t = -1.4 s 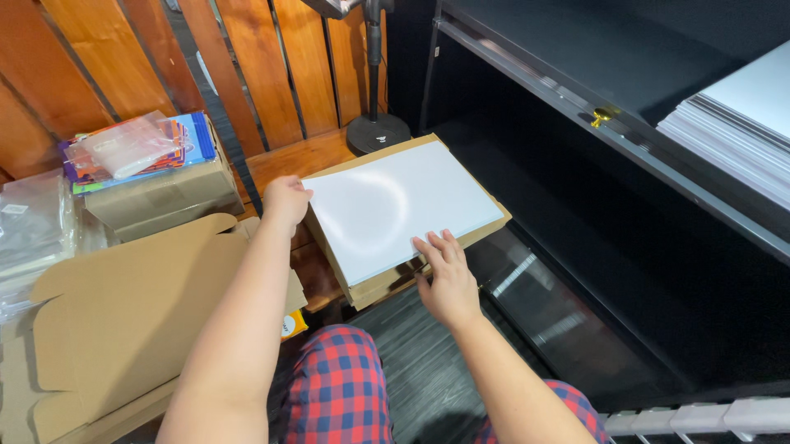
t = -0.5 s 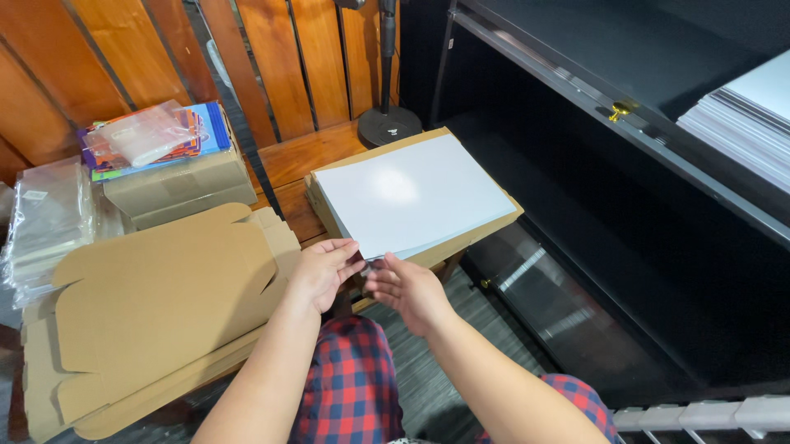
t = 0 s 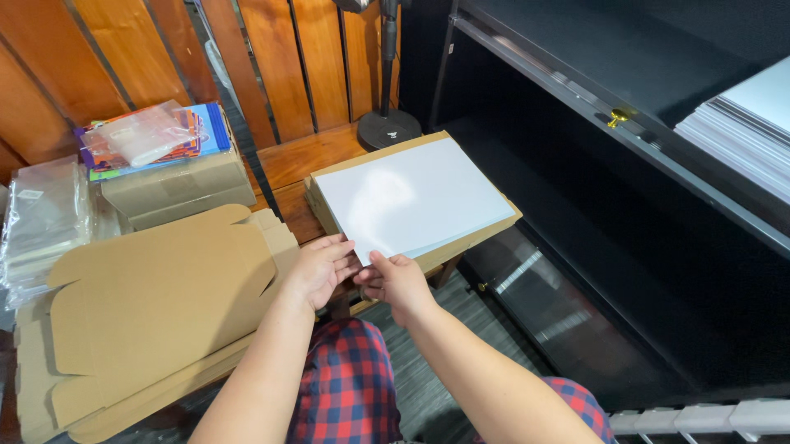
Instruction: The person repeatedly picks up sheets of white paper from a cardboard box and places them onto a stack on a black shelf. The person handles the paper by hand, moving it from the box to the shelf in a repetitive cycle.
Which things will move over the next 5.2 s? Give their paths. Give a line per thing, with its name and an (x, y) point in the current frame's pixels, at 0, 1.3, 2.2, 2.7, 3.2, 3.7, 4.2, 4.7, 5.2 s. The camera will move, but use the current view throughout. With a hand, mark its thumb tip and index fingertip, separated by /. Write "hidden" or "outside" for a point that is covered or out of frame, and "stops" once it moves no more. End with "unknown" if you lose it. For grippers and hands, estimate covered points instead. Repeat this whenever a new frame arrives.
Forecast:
glossy white paper sheet: (411, 197) (449, 203) (446, 190) (504, 100) (771, 51) outside outside outside outside
left hand: (359, 241)/(356, 235) (389, 250)/(379, 236) (398, 233)/(385, 211) (457, 167)/(440, 116) (711, 73)/(698, 32) outside (775, 83)/(768, 57) (747, 88)/(740, 67) (748, 98)/(737, 77)
right hand: (370, 250)/(372, 264) (509, 259)/(510, 262) (517, 239)/(525, 224) (630, 173)/(638, 146) outside outside outside outside outside

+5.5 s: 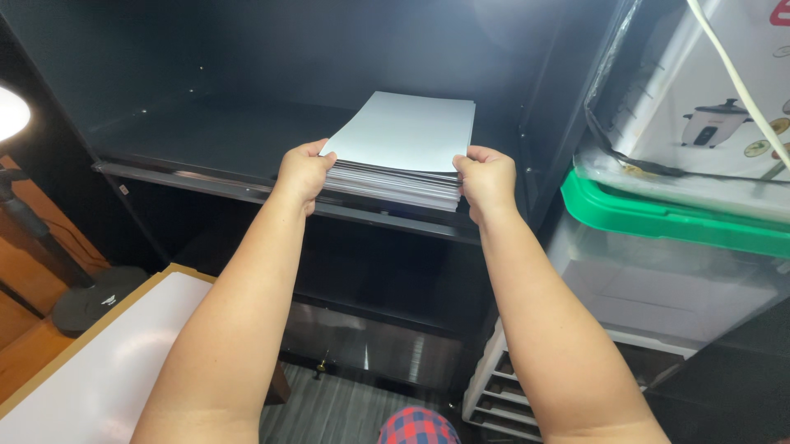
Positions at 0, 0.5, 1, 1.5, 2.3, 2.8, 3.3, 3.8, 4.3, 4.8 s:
glossy white paper sheet: (409, 131) (409, 131) (410, 131) (386, 137) stops
glossy white paper sheet: (107, 368) (107, 368) (107, 368) (107, 368) (107, 368) (107, 368) (107, 368) (107, 368) (116, 388) (127, 381)
left hand: (335, 154)/(329, 143) (335, 156)/(328, 146) (334, 188)/(323, 153) (333, 223)/(317, 169) outside outside outside outside (18, 441)/outside outside
right hand: (455, 160)/(458, 153) (454, 161)/(458, 154) (454, 179)/(450, 173) (457, 193)/(454, 174) (264, 321)/(257, 313) (166, 426)/(157, 401) (168, 427)/(163, 403) stops

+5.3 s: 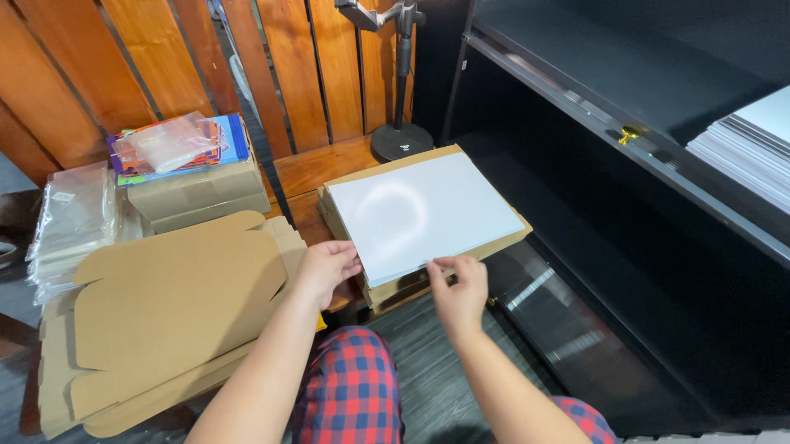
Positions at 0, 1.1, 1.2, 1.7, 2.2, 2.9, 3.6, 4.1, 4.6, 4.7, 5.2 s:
glossy white paper sheet: (423, 213) (422, 215) (422, 215) (432, 226) (457, 225) (461, 221) (492, 134) (720, 74) outside outside outside
left hand: (356, 250)/(356, 246) (357, 241)/(342, 236) (355, 241)/(340, 237) (352, 237)/(335, 234) (404, 272)/(392, 264) (412, 262)/(403, 244) (452, 203)/(439, 146) (647, 97)/(632, 71) outside outside (784, 99)/(778, 78)
right hand: (430, 265)/(435, 265) (376, 273)/(377, 286) (382, 276)/(382, 290) (445, 304)/(450, 315) (516, 294)/(518, 300) (523, 274)/(529, 261) (613, 200)/(599, 172) outside outside outside outside

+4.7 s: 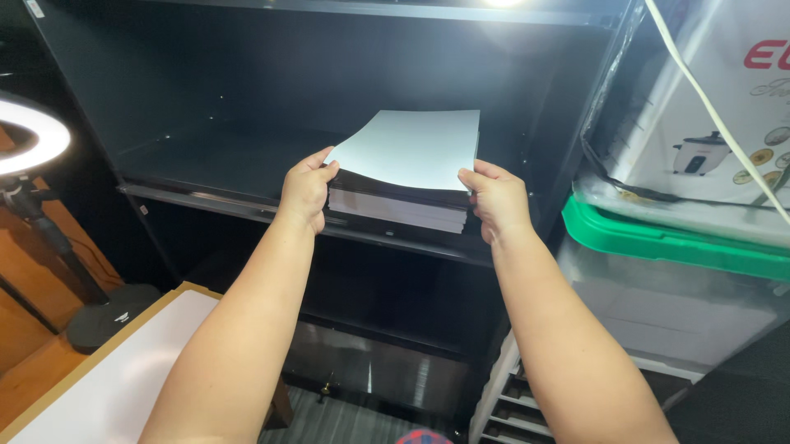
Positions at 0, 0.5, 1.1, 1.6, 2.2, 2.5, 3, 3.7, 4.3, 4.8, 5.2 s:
left hand: (338, 162)/(332, 147) (345, 166)/(339, 153) (346, 176)/(340, 167) (348, 182)/(338, 171) (369, 224)/(357, 179) (370, 229)/(357, 179) (271, 310)/(235, 274) outside outside outside outside/(48, 442)
right hand: (459, 171)/(467, 163) (458, 175)/(470, 167) (461, 182)/(467, 177) (463, 192)/(474, 182) (453, 217)/(455, 198) (451, 221)/(456, 198) (430, 235)/(437, 208) (216, 389)/(207, 369) outside/(134, 431) outside/(134, 431) outside/(135, 428)

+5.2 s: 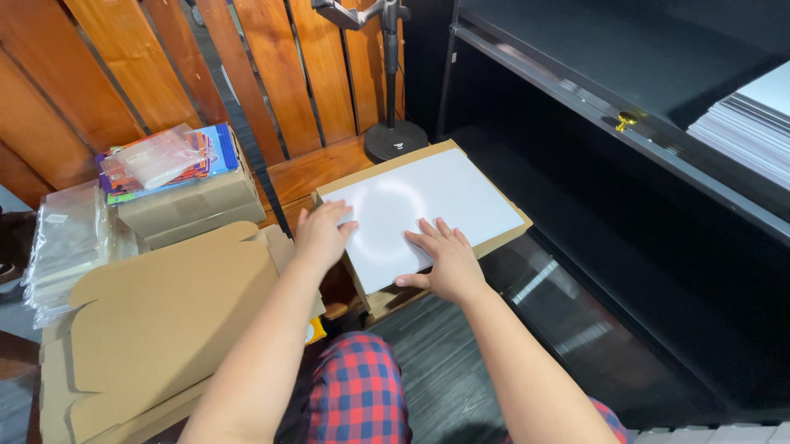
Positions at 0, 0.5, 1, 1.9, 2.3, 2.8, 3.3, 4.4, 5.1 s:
glossy white paper sheet: (421, 215) (419, 214) (417, 213) (413, 213) (414, 215) (414, 219) (434, 220) (461, 207) (600, 66)
left hand: (354, 223)/(353, 209) (340, 209)/(328, 192) (334, 203)/(314, 189) (362, 263)/(357, 262) (362, 262)/(356, 261) (349, 245)/(328, 238) (349, 246)/(336, 239) (401, 251)/(388, 232) (496, 138)/(481, 93)
right hand: (393, 284)/(406, 234) (392, 283)/(407, 234) (392, 283)/(406, 233) (381, 276)/(377, 286) (369, 275)/(373, 287) (386, 286)/(390, 298) (470, 294)/(476, 300) (519, 258)/(526, 239) (691, 155)/(707, 123)

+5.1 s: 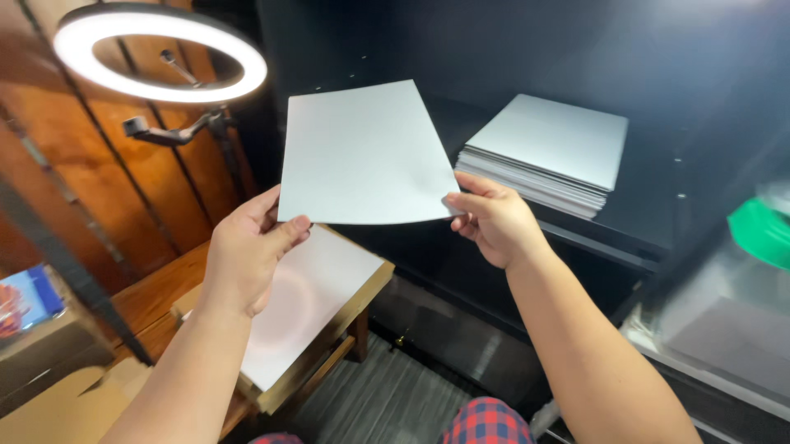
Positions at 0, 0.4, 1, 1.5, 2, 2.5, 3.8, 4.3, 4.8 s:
glossy white paper sheet: (363, 154) (499, 111) (564, 119) (556, 130) (558, 132) (558, 132) (561, 139) stops
left hand: (308, 218)/(290, 186) (425, 140)/(416, 124) (490, 128)/(487, 116) (481, 134)/(477, 126) (478, 143)/(474, 136) (480, 145)/(473, 139) (468, 180)/(479, 144) (406, 265)/(404, 240) (250, 343)/(251, 328)
right hand: (446, 197)/(452, 174) (562, 163)/(572, 144) (614, 159)/(630, 152) (602, 162)/(615, 156) (603, 165)/(609, 161) (602, 167)/(605, 162) (614, 185)/(608, 175) (575, 210)/(592, 182) (400, 259)/(394, 259)

